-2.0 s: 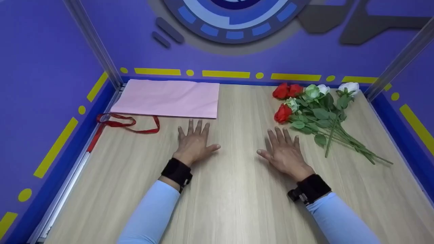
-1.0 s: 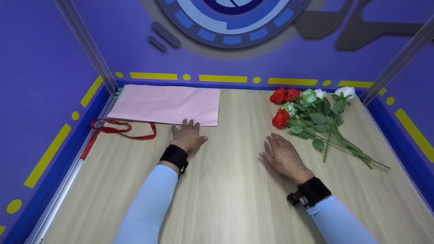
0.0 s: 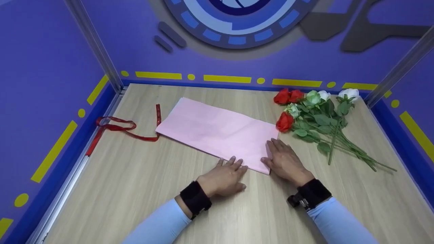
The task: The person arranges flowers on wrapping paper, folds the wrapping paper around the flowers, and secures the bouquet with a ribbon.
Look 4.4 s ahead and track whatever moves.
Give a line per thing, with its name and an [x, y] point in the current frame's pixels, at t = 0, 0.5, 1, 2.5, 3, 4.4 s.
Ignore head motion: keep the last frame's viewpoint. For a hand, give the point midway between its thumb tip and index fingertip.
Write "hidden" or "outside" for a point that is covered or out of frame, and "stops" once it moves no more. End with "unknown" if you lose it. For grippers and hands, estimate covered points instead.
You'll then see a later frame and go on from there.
pink and blue wrapping paper: [220, 134] [224, 145] [231, 146] [244, 150] [242, 153] [230, 154]
left hand: [248, 177] [205, 150] [214, 149] [207, 116] [214, 117] [178, 149]
right hand: [269, 153] [273, 169] [284, 154] [259, 159] [231, 180] [276, 160]

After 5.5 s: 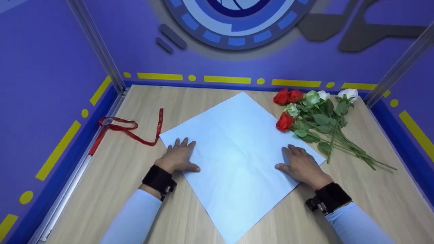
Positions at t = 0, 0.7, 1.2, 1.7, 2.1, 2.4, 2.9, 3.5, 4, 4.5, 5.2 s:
large white rose: [338, 123] [338, 123] [338, 123] [338, 123] [337, 122] [337, 121] [336, 121] [276, 101] [237, 114] [234, 121] [233, 122]
right hand: [282, 159] [282, 160] [304, 142] [336, 141] [337, 142] [337, 142] [337, 143] [276, 124] [239, 134] [236, 139] [237, 142]

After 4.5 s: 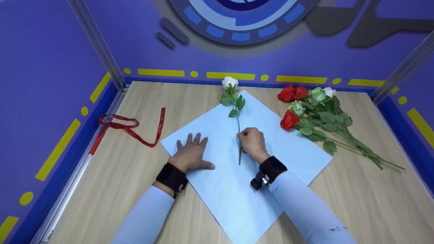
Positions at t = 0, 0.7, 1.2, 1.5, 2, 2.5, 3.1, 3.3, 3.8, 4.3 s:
right hand: [240, 138] [241, 140] [239, 141] [240, 141] [240, 140] [266, 141] [323, 144] [344, 150] [363, 156] [360, 153]

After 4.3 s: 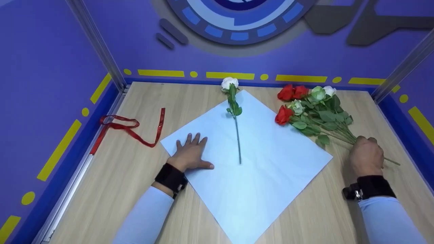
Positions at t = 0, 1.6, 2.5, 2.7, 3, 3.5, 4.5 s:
red rose: [333, 136] [244, 121] stops
right hand: [361, 151] [246, 138] [244, 138] [243, 139] [243, 139] [242, 140] [251, 137]

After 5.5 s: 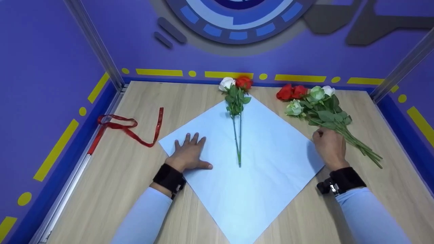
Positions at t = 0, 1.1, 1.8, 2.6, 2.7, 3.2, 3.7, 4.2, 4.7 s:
pale green rose: [329, 130] [325, 132] [293, 116] [252, 121] [250, 121] stops
right hand: [317, 138] [345, 144] [298, 131] [252, 132] [251, 132] [250, 135] stops

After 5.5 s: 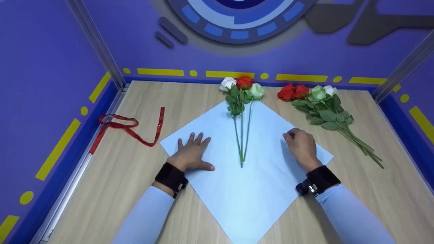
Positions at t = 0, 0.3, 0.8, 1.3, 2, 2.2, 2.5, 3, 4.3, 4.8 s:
red rose: [334, 123] [334, 123] [334, 123] [334, 123] [332, 125] [330, 126] [329, 123] [318, 111] [256, 121] [255, 122]
right hand: [287, 137] [303, 136] [331, 139] [345, 144] [348, 145] [347, 147] [346, 145] [326, 135] [256, 134] [253, 135]

